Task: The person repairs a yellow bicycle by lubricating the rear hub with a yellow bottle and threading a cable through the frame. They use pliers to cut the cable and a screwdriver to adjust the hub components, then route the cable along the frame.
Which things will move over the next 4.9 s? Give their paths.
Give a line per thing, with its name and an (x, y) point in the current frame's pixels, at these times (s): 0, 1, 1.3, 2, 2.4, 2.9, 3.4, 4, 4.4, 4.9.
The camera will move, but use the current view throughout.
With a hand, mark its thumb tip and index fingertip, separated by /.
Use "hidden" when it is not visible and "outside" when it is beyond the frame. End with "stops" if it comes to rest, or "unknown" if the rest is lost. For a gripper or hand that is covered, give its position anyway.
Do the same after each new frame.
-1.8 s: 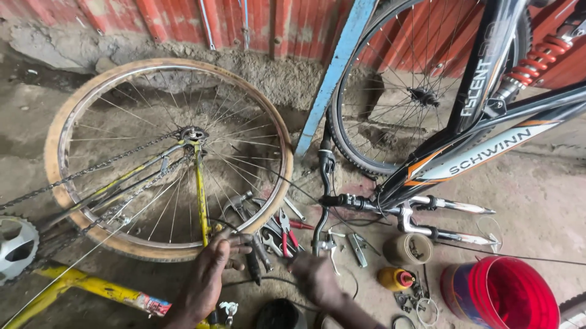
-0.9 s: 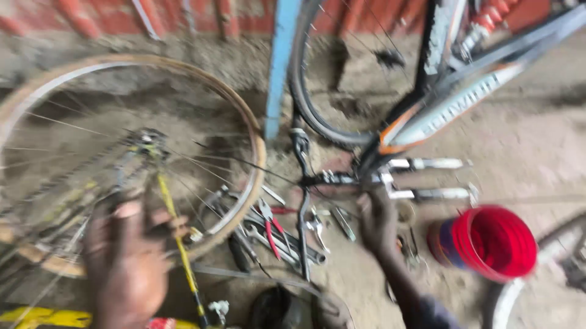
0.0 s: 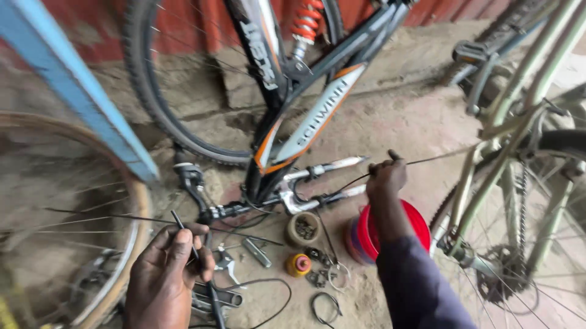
curved black cable housing: (220, 288) outside outside outside outside outside outside outside outside outside
long black cable housing: (407, 164) hidden hidden outside hidden hidden hidden hidden hidden hidden
black cable housing with silver tip: (160, 220) (160, 220) (160, 220) (160, 220) (106, 238) outside outside outside outside outside
right hand: (399, 160)/(393, 151) outside outside (176, 198)/(173, 194) (134, 261)/(132, 261) outside outside (16, 137)/outside outside outside

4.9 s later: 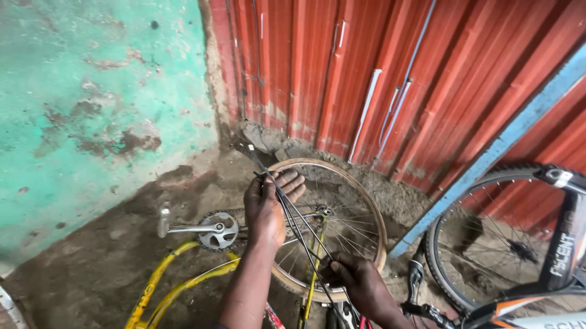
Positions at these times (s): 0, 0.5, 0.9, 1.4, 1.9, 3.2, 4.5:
curved black cable housing: (309, 251) (297, 247) (290, 246) (289, 248) (288, 249) (287, 244) (284, 259)
long black cable housing: (307, 251) (302, 258) (295, 234) (315, 225) (308, 231) (315, 223) hidden
black cable housing with silver tip: (316, 238) (286, 242) (309, 242) (374, 230) (372, 238) (325, 233) (469, 251)
left hand: (270, 178)/(278, 175) (254, 175)/(262, 174) (226, 177)/(233, 172) (190, 186)/(184, 186) (178, 195)/(173, 196) (213, 177)/(222, 173) (201, 185)/(212, 179)
right hand: (330, 266)/(321, 272) (330, 282)/(326, 292) (338, 276)/(331, 272) (424, 252)/(425, 253) (430, 258)/(429, 250) (426, 257)/(420, 264) (429, 238)/(435, 240)

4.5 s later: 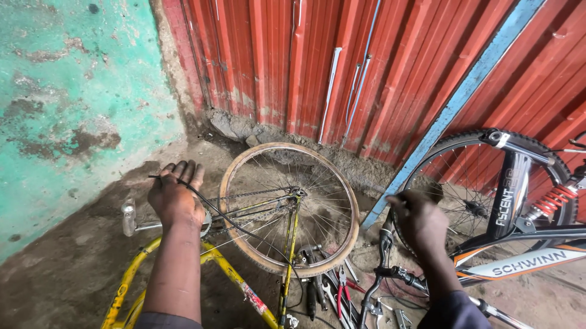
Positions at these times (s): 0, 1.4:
curved black cable housing: (256, 238) (287, 231)
black cable housing with silver tip: (385, 195) (288, 219)
left hand: (161, 174)/(172, 168) (200, 169)/(220, 164)
right hand: (389, 201)/(395, 202) (356, 266)/(345, 266)

